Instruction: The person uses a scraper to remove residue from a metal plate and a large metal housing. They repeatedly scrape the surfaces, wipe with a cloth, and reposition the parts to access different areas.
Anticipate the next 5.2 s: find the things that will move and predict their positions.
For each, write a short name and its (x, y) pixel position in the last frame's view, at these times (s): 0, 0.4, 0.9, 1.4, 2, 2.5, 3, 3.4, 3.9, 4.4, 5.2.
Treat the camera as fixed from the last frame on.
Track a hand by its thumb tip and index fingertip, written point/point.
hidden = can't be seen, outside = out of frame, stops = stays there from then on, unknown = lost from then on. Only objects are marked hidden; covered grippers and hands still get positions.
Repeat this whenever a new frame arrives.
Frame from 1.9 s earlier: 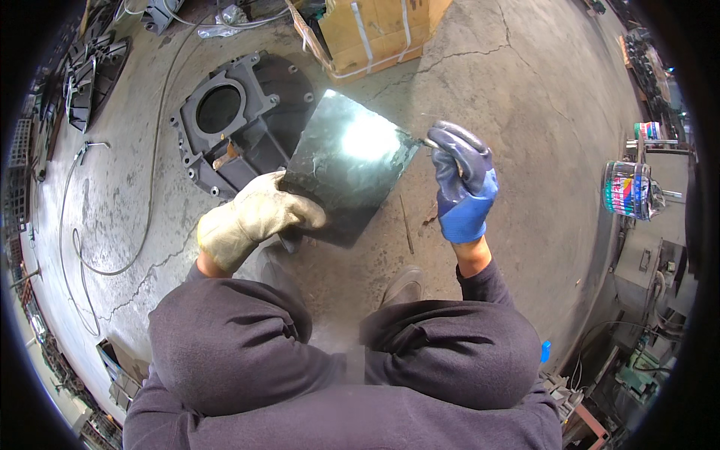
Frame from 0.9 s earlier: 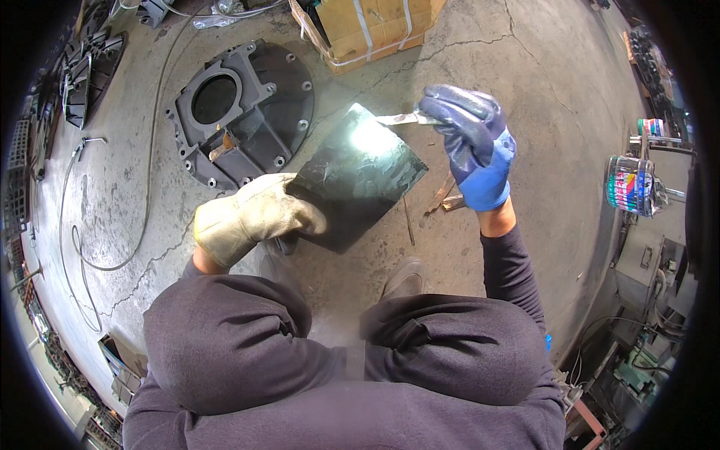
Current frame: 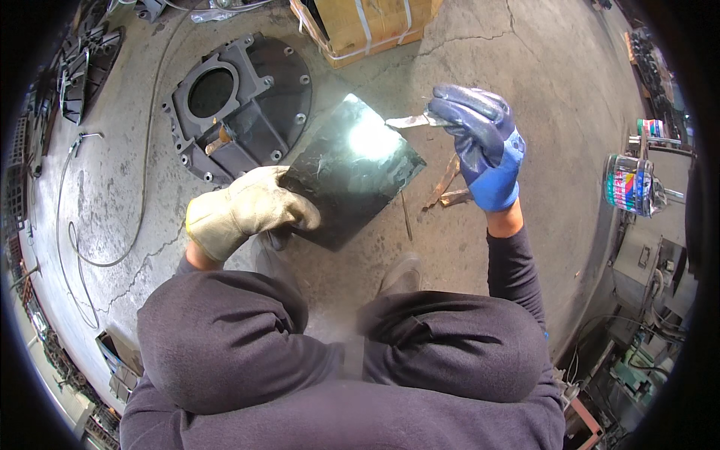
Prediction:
dark rectangular metal plate: (351, 172) (348, 167) (347, 169) (344, 164) (351, 138) (351, 132) stops
small flat metal scraper: (421, 120) (414, 139) (410, 147) (423, 129) (410, 120) (310, 140) (263, 160) (255, 167) stops
left hand: (297, 219)/(309, 207) (290, 218)/(300, 216) (297, 220)/(311, 218) (303, 191)/(320, 191) (344, 186)/(348, 177) (274, 252)/(267, 250) (228, 331)/(231, 330) (241, 330)/(243, 325) (232, 300)/(240, 304) stops
right hand: (462, 129)/(444, 104) (449, 143)/(423, 123) (453, 150)/(425, 129) (455, 137)/(451, 117) (436, 128)/(434, 108) (330, 140)/(321, 140) (282, 164)/(270, 161) (267, 163)/(257, 166) (271, 172)/(259, 170) (270, 170)/(258, 170) (268, 164)/(258, 166)

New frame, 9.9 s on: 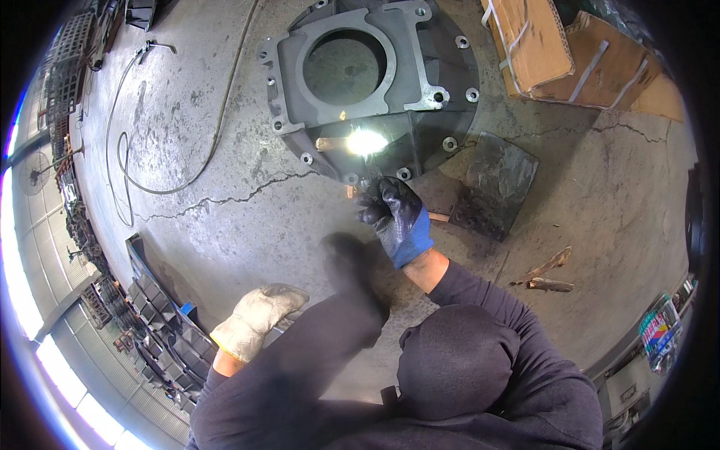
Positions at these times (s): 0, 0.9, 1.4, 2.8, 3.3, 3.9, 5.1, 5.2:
left hand: (295, 302)/(303, 301) (299, 301)/(303, 299) (302, 303)/(306, 302) (298, 303)/(304, 304) (300, 306)/(303, 304) (297, 302)/(303, 300) (303, 317)/(312, 310) (302, 316)/(312, 310)

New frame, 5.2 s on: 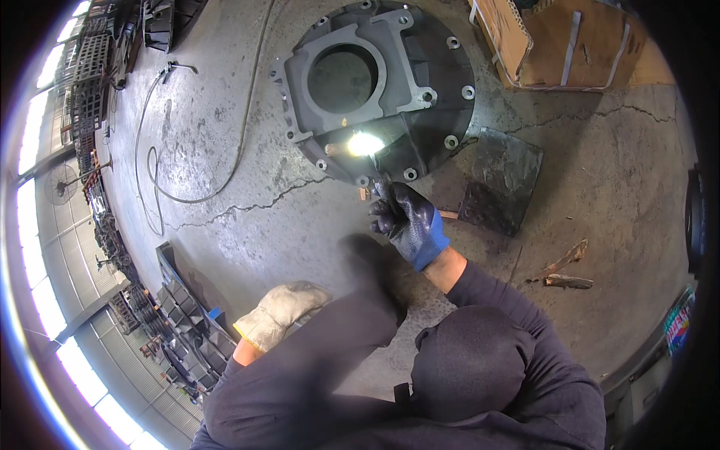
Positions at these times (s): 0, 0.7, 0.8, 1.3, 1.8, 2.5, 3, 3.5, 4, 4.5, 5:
small flat metal scraper: (379, 181) (413, 166) (417, 167) (446, 206) (540, 199) (648, 67) hidden hidden (516, 270) (453, 423) (475, 373)
dirty grey cloth rag: hidden hidden hidden hidden hidden hidden hidden hidden hidden (254, 86) (342, 248)
left hand: (319, 312)/(329, 307) (316, 318)/(330, 307) (317, 315)/(330, 305) (315, 279)/(319, 274) (329, 274)/(334, 264) (337, 239)/(350, 194) (409, 256)/(421, 166) unknown
right hand: (401, 192)/(382, 187) (431, 187)/(431, 168) (433, 191)/(429, 168) (446, 213)/(444, 198) (540, 218)/(544, 205) unknown

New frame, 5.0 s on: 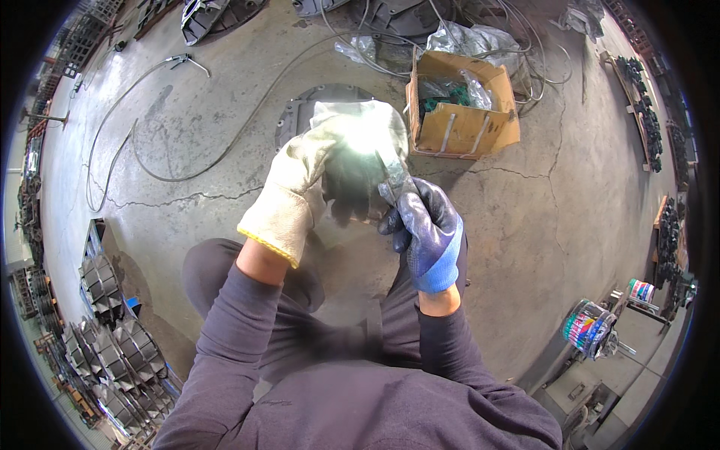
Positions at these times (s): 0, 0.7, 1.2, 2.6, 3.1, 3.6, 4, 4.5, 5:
small flat metal scraper: (396, 180) (383, 186) (395, 189) (467, 235) (473, 223) (470, 224) (475, 210) (470, 228) (467, 231)
dirty grey cloth rag: (362, 152) (370, 151) (359, 136) (329, 168) (342, 170) (360, 167) (368, 169) (363, 173) (346, 175)
left hand: (341, 148)/(346, 137) (371, 147)/(364, 125) (348, 143)/(347, 132) (279, 145)/(283, 130) (304, 162)/(305, 137) (318, 145)/(315, 136) (347, 155)/(340, 140) (346, 160)/(335, 143) (323, 154)/(314, 144)
right hand: (409, 196)/(394, 187) (377, 201)/(369, 188) (403, 213)/(382, 204) (465, 242)/(472, 229) (469, 231)/(476, 219) (462, 232)/(470, 220) (465, 222)/(471, 216) (468, 229)/(463, 232) (463, 232)/(459, 234)

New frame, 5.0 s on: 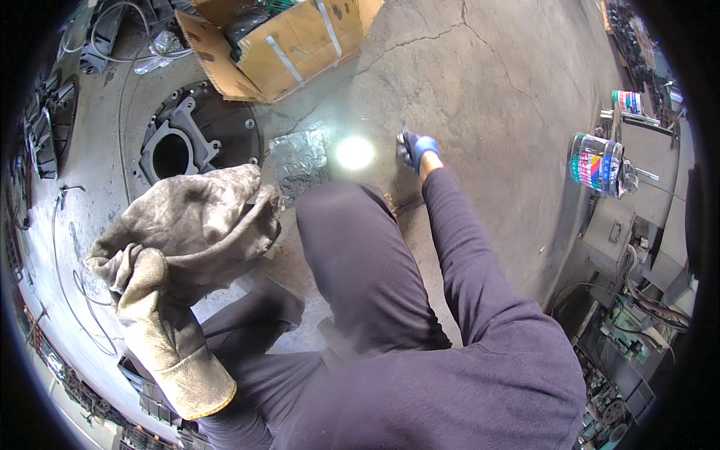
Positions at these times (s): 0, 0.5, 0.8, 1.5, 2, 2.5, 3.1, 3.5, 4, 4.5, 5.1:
small flat metal scraper: (405, 133) (304, 102) (258, 184) (238, 227) (226, 259) (228, 227) (286, 75) (325, 12) outside (345, 131) (345, 161)
dirty grey cloth rag: (189, 231) (183, 237) (152, 273) (110, 303) (114, 268) (125, 272) (131, 311) (104, 289) (299, 12) (285, 28) (285, 28)
left hand: (138, 258)/(134, 242) (169, 238)/(188, 215) (180, 202)/(195, 180) (176, 218)/(167, 201) (133, 220)/(141, 197) (153, 204)/(165, 177) (158, 193)/(168, 165) (137, 201)/(136, 162) (76, 309)/(60, 277) (256, 223)/(257, 215) (285, 206)/(282, 205)
right hand: (401, 136)/(398, 141) (344, 124)/(321, 124) (263, 189)/(258, 183) (223, 244)/(231, 246) (247, 278)/(243, 291) (254, 250)/(244, 263) (279, 210)/(263, 180) (315, 116)/(305, 102) outside (350, 140)/(350, 143) (349, 171)/(348, 169)

